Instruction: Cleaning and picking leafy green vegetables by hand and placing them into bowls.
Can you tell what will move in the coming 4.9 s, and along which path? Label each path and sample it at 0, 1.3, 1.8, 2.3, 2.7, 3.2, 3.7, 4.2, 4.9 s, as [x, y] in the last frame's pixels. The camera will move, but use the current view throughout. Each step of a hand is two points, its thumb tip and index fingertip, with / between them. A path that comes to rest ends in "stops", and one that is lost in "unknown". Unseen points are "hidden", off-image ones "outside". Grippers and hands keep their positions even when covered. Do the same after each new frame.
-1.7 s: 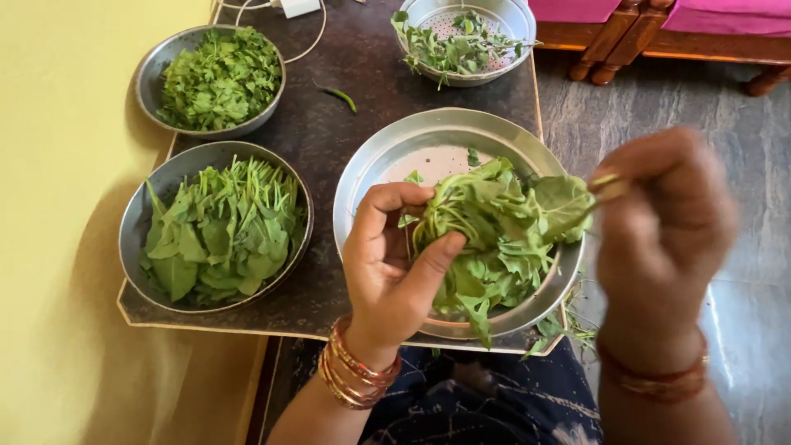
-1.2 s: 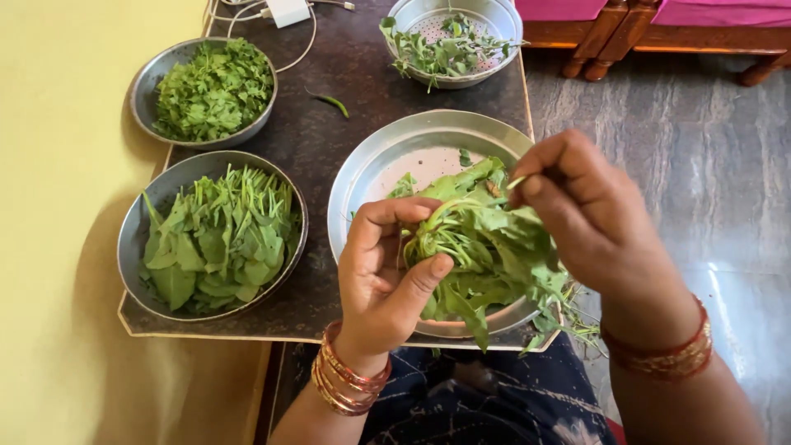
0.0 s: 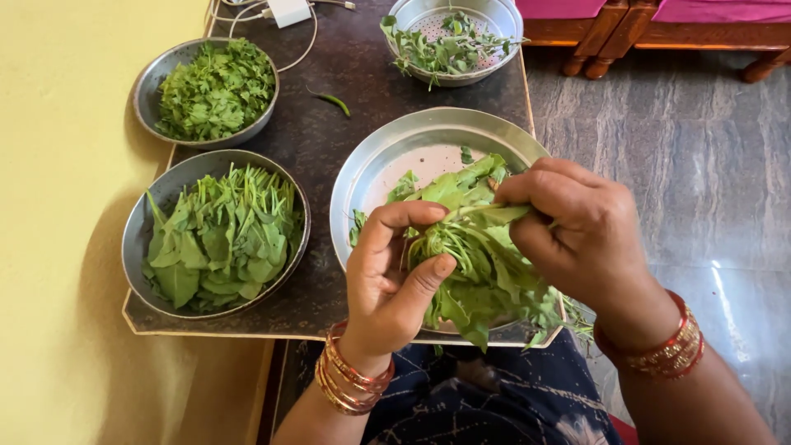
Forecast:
left hand: [451, 260]/[433, 213] [447, 247]/[430, 202] [455, 252]/[440, 206] [463, 255]/[451, 211] [442, 241]/[428, 197] [460, 253]/[447, 207] [454, 250]/[443, 204] [446, 243]/[433, 197] [420, 230]/[408, 187]
right hand: [528, 213]/[505, 196] [514, 231]/[503, 228] [506, 232]/[507, 226] [520, 226]/[503, 212] [512, 239]/[501, 234] [511, 238]/[508, 222] [532, 209]/[516, 222] [492, 237]/[487, 223] [617, 155]/[602, 161]

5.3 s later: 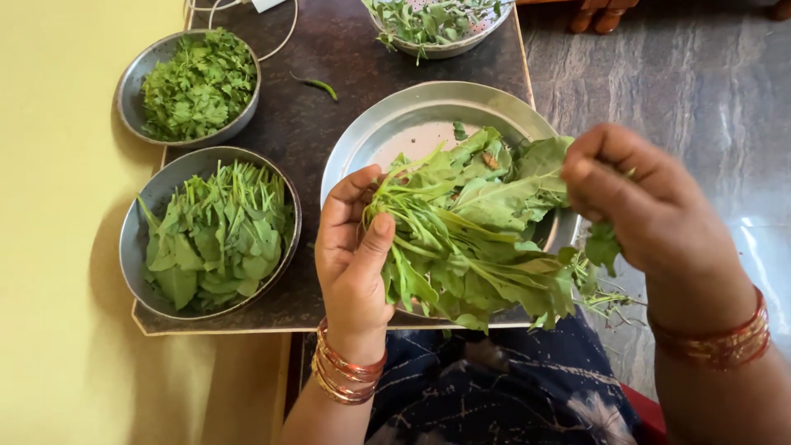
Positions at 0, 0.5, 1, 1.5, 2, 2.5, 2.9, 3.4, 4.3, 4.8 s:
leafy spinach bunch with stems: [457, 235] [458, 239] [467, 249] [473, 253] [487, 256] [472, 240] [469, 232] [473, 239] [475, 246] [460, 225]
handful of spinach leaves: [603, 235] [520, 236] [537, 224] [515, 233] [539, 232] [562, 231] [546, 232] [527, 232] [532, 241] [535, 246]
left hand: [388, 216]/[373, 172] [428, 223]/[403, 185] [443, 235]/[419, 194] [467, 242]/[460, 218] [470, 225]/[468, 210] [444, 217]/[447, 188] [444, 224]/[450, 184] [458, 233]/[455, 186] [460, 227]/[456, 217] [441, 216]/[429, 203]
right hand: [578, 176]/[571, 187] [476, 252]/[477, 228] [499, 236]/[495, 226] [488, 234]/[485, 209] [501, 223]/[489, 223] [556, 187]/[541, 203] [458, 275]/[486, 227] [493, 234]/[497, 221] [508, 229]/[501, 228] [504, 242]/[505, 247]

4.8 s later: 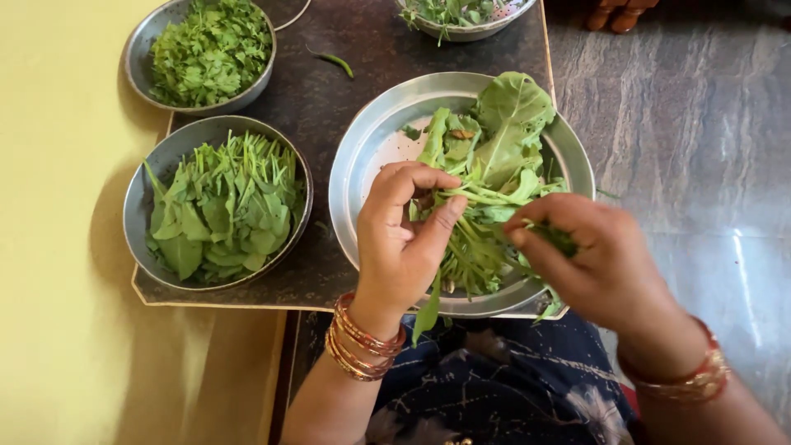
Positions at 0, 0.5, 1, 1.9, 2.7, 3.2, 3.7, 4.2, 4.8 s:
leafy spinach bunch with stems: [482, 210] [478, 212] [486, 210] [478, 209] [464, 218] [461, 220] [469, 203] [463, 215] [473, 235]
handful of spinach leaves: [554, 237] [543, 236] [533, 235] hidden [576, 260] [523, 275] [554, 270] [587, 265] [463, 215]
left hand: [463, 200]/[452, 185] [467, 208]/[459, 191] [465, 202]/[458, 193] [462, 213]/[448, 202] [406, 206]/[397, 192] [403, 207]/[392, 195] [400, 211]/[387, 199] [389, 217]/[378, 204] [440, 216]/[433, 204]
right hand: [522, 232]/[522, 237] [482, 243]/[490, 227] [521, 241]/[527, 243] [486, 256]/[486, 243] [563, 256]/[549, 248] [500, 270]/[497, 254] [487, 301]/[478, 276] [540, 252]/[550, 214] [480, 97]/[458, 108]

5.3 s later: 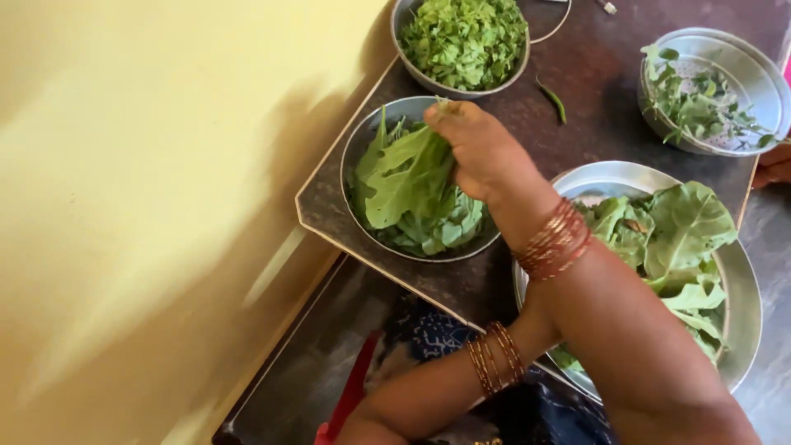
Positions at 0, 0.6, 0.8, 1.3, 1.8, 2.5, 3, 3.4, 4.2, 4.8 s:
leafy spinach bunch with stems: [686, 309] [637, 305] [649, 307] [647, 308] [673, 310] [718, 327] [701, 336] [692, 335] [676, 337] [668, 319]
left hand: [597, 288]/[591, 266] [608, 291]/[599, 262] [600, 286]/[595, 259] [605, 275]/[605, 256] [645, 291]/[642, 265] [673, 299]/[675, 285] [657, 290]/[659, 274] [654, 296]/[658, 282] [621, 284]/[625, 280] [603, 265]/[601, 251]
right hand: [440, 109]/[436, 109] [647, 214]/[636, 194] [766, 285]/[754, 272] [689, 322]/[701, 305] [703, 329]/[698, 311] outside [727, 350]/[741, 328] [720, 361]/[746, 345] outside [725, 369]/[735, 363]

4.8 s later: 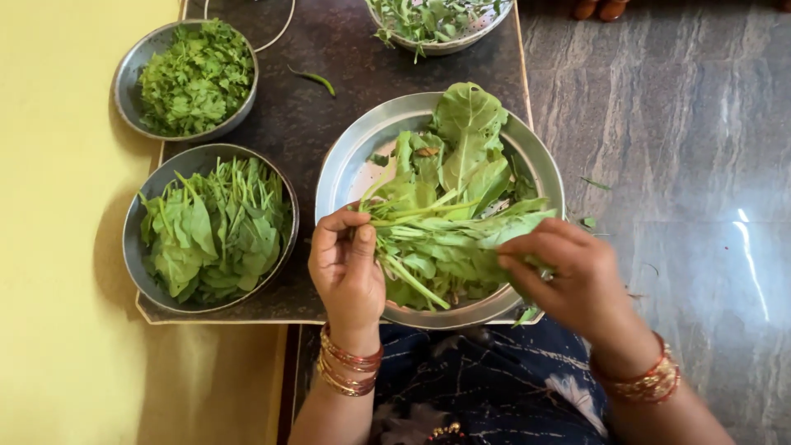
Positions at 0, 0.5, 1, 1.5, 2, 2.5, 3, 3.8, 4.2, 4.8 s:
leafy spinach bunch with stems: [445, 241] [451, 238] [461, 230] [461, 221] [464, 221] [436, 216] [436, 203] [441, 209] [447, 210] [419, 194]
handful of spinach leaves: hidden hidden [483, 276] [489, 267] [524, 259] [559, 251] [491, 283] hidden hidden [511, 294]
left hand: [369, 229]/[360, 219] [391, 231]/[385, 220] [397, 231]/[391, 222] [402, 237]/[394, 228] [439, 247]/[420, 234] [393, 225]/[373, 219] [385, 219]/[367, 214] [394, 223]/[380, 216] [404, 224]/[387, 218] [356, 212]/[342, 208]
right hand: [509, 255]/[511, 246] [469, 264]/[470, 245] [460, 278]/[463, 258] [457, 268]/[454, 251] [469, 252]/[467, 244] [567, 210]/[554, 211] [463, 274]/[461, 252] [432, 267]/[456, 246] [447, 254]/[442, 257] [487, 278]/[480, 263]

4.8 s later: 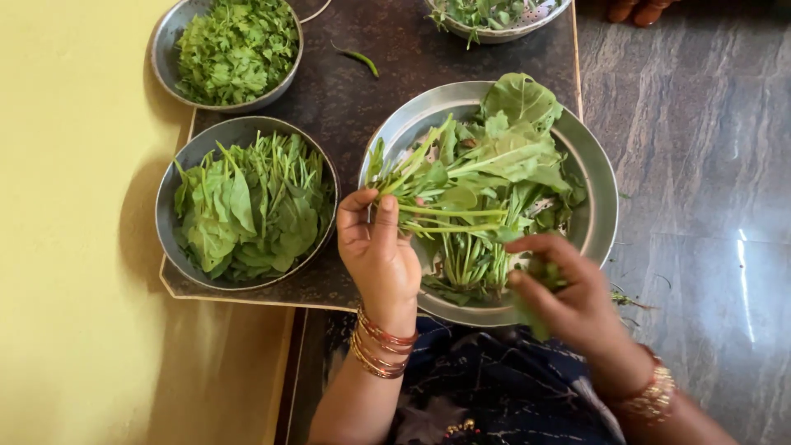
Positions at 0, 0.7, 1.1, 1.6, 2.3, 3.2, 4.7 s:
leafy spinach bunch with stems: [455, 185] [470, 185] [479, 198] [443, 173] [464, 190] [465, 208] [510, 238]
handful of spinach leaves: [539, 294] [507, 261] [494, 258] [553, 267] [527, 254] [370, 177] [324, 192]
left hand: [388, 200]/[374, 195] [403, 206]/[389, 199] [416, 208]/[403, 202] [365, 198]/[355, 191] [386, 204]/[379, 196] [474, 219]/[460, 201] [432, 221]/[436, 195]
right hand: [514, 276]/[507, 260] [474, 248]/[483, 234] [474, 261]/[472, 258] [567, 233]/[556, 235] [498, 253]/[497, 241] [355, 129]/[348, 129] [591, 248]/[585, 234]

